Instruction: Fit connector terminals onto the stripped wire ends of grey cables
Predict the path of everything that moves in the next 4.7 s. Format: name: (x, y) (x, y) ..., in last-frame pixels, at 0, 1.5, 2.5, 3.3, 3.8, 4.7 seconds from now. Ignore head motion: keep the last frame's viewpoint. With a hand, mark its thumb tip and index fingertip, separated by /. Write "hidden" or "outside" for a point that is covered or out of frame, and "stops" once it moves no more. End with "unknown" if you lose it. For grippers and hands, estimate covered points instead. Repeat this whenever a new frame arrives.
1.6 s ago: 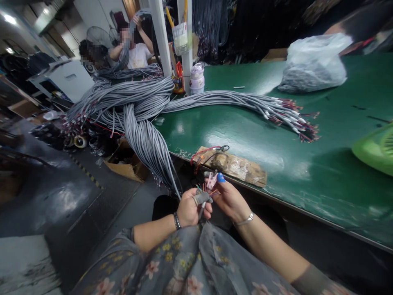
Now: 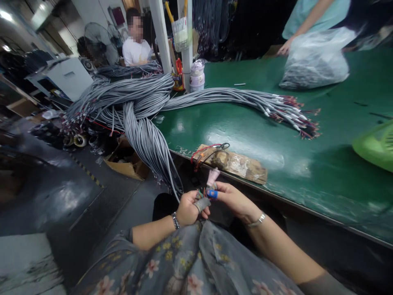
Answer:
left hand: (214, 199)/(207, 204) (211, 199)/(210, 205) (208, 194)/(202, 200) (207, 195)/(203, 201) (208, 189)/(206, 192) (209, 188)/(206, 193)
right hand: (207, 194)/(208, 194) (205, 193)/(207, 198) (203, 192)/(207, 197) (210, 188)/(210, 191) (216, 168)/(207, 175) (216, 169)/(209, 176)

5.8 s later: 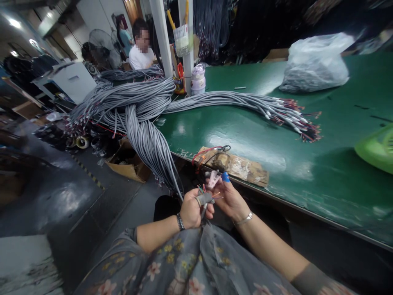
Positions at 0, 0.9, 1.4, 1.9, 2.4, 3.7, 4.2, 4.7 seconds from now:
left hand: (213, 193)/(209, 198) (210, 192)/(207, 196) (213, 199)/(210, 204) (212, 195)/(208, 203) (212, 201)/(209, 208) (217, 194)/(213, 200) (213, 192)/(210, 198) (213, 192)/(210, 198)
right hand: (221, 171)/(210, 178) (216, 172)/(210, 177) (214, 191)/(212, 195) (215, 196)/(212, 196) (204, 196)/(207, 200) (218, 171)/(208, 179) unknown

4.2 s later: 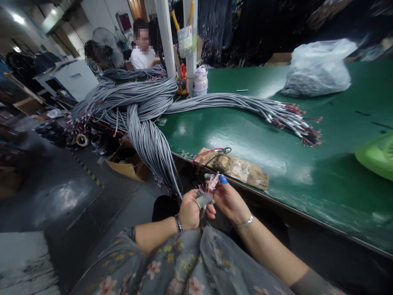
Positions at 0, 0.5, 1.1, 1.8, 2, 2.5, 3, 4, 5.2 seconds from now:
grey cable with stripped coloured wires: (203, 205) (203, 205) (201, 196) (201, 198) (197, 199) (194, 198) (184, 202) hidden hidden
large bundle of grey cables: (240, 102) (240, 102) (240, 102) (240, 102) (240, 102) (240, 102) (240, 102) (238, 98) (232, 110)
left hand: (213, 193)/(209, 199) (213, 193)/(209, 199) (207, 194)/(208, 198) (207, 197)/(207, 202) (205, 197)/(204, 203) (202, 192)/(199, 193) (192, 182)/(188, 183) (186, 97)/(183, 97) (188, 101)/(186, 102)

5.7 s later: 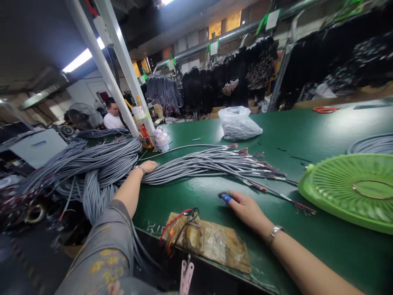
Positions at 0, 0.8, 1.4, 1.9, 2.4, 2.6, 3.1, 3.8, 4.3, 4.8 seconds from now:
large bundle of grey cables: (200, 164) (193, 174) (203, 176) (200, 181) stops
small bunch of grey cables: hidden hidden hidden hidden hidden hidden hidden (187, 167) (191, 191) (165, 126)
left hand: (158, 164)/(158, 169) (152, 158)/(149, 156) (169, 176)/(167, 179) (156, 203)/(155, 186) (149, 192)/(147, 187) (150, 200)/(148, 191) (156, 204)/(160, 194) (151, 174)/(153, 172) (166, 210)/(169, 201) (143, 152)/(144, 148)
right hand: (223, 195)/(222, 202) (221, 197)/(219, 200) (223, 196)/(222, 201) (222, 201)/(218, 202) (222, 203)/(219, 204) (222, 203)/(219, 205) (222, 203)/(218, 205) (219, 203)/(214, 206) (222, 205)/(219, 209) (218, 206)/(217, 210)

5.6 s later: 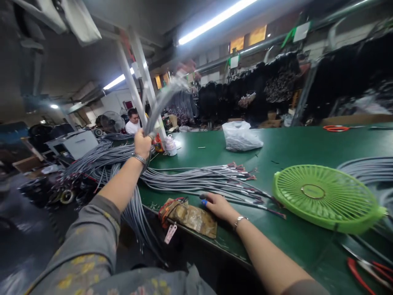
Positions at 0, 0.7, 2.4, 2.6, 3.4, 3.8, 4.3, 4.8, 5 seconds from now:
small bunch of grey cables: (158, 107) outside (145, 268) (164, 255) (118, 260) (98, 271) (113, 265) (133, 261) (138, 253)
left hand: (159, 132)/(153, 133) outside/(21, 248) unknown
right hand: (203, 202)/(199, 200) (205, 203)/(203, 204) (132, 281)/(134, 282) (141, 268)/(143, 260) (143, 261)/(140, 264) (153, 270)/(149, 273) (147, 281)/(144, 280) (145, 291)/(135, 285) (144, 282)/(136, 281)

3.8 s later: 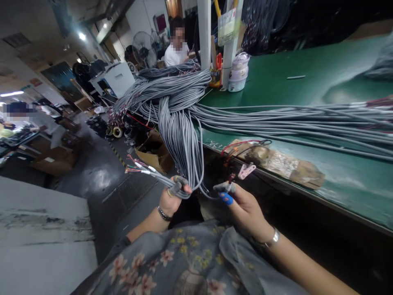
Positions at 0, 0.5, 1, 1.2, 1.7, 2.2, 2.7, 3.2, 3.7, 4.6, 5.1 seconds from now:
small bunch of grey cables: (166, 181) (179, 181) (197, 182) (201, 178) (200, 183) (198, 187) (177, 181) (206, 180) (211, 187) (210, 187) (221, 192)
left hand: (181, 185)/(185, 184) (194, 185)/(202, 185) (213, 187)/(222, 185) (210, 193)/(216, 191) (214, 223)/(229, 185) (211, 204)/(214, 200) (190, 182)/(195, 186) (228, 184)/(227, 188) (231, 196)/(220, 199) (229, 196)/(219, 200) (234, 209)/(220, 209)
right hand: (222, 193)/(215, 194) (213, 199)/(208, 197) (212, 204)/(205, 199) (210, 199)/(204, 196) (209, 195)/(204, 196) (213, 190)/(212, 185) (243, 202)/(238, 208) (227, 200)/(215, 204) (225, 190)/(227, 194) (222, 188)/(224, 194) (223, 191)/(228, 198)

